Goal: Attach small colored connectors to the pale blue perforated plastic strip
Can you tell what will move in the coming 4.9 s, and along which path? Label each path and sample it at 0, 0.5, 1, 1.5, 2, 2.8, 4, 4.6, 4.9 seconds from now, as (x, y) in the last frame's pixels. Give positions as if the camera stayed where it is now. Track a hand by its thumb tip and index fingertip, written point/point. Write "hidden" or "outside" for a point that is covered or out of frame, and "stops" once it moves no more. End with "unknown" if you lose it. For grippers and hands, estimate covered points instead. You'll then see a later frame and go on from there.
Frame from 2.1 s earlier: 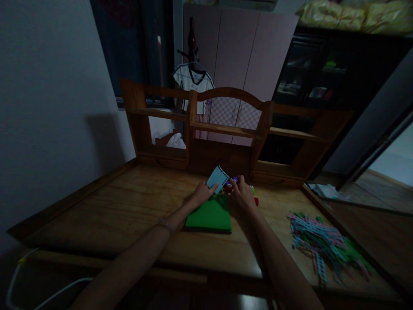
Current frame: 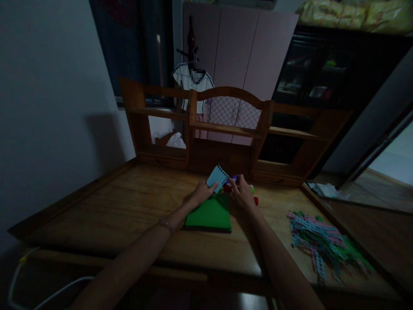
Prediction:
small purple craft punch: (233, 180) (233, 178) (225, 182) stops
right hand: (234, 182)/(235, 178) (233, 179)/(234, 175) (230, 181)/(225, 180) (228, 182)/(224, 182) (223, 189)/(222, 184) (223, 188)/(223, 187) stops

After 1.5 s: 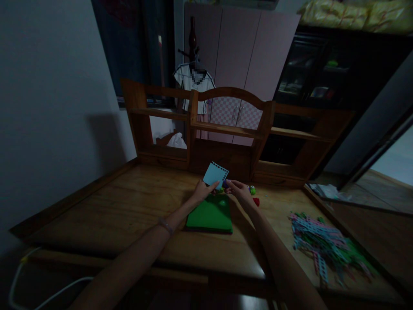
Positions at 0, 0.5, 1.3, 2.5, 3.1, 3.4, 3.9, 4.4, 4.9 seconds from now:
right hand: (229, 183)/(225, 182) (224, 189)/(223, 185) stops

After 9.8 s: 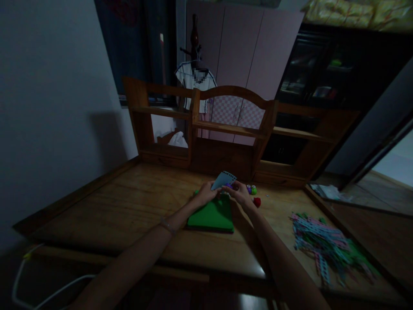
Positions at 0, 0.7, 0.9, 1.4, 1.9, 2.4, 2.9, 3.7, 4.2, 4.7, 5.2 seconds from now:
pale blue perforated sheet: (223, 181) (219, 176) stops
left hand: (223, 189)/(222, 190) (218, 181)/(216, 187) (217, 179)/(215, 186) (216, 179)/(214, 186) (216, 179)/(215, 186) (216, 179)/(215, 186) (216, 179)/(215, 186) (216, 179)/(214, 186) (218, 180)/(215, 188) (219, 182)/(217, 181) (219, 181)/(217, 179)
right hand: (226, 187)/(227, 188) (223, 189)/(223, 188) (228, 183)/(225, 185) (238, 177)/(229, 181) (239, 177)/(228, 182) (240, 177)/(229, 182) (239, 178)/(231, 181) (239, 177)/(230, 181) (229, 186)/(228, 180) stops

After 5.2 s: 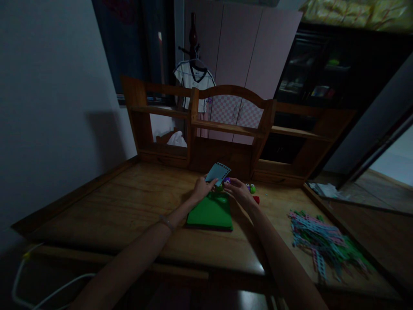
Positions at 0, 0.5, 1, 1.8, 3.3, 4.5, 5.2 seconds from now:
left hand: (218, 180)/(216, 178) (218, 180)/(216, 179) (218, 179)/(216, 180) (218, 181)/(217, 185) (220, 184)/(219, 185) (219, 185)/(218, 188) (220, 185)/(218, 189)

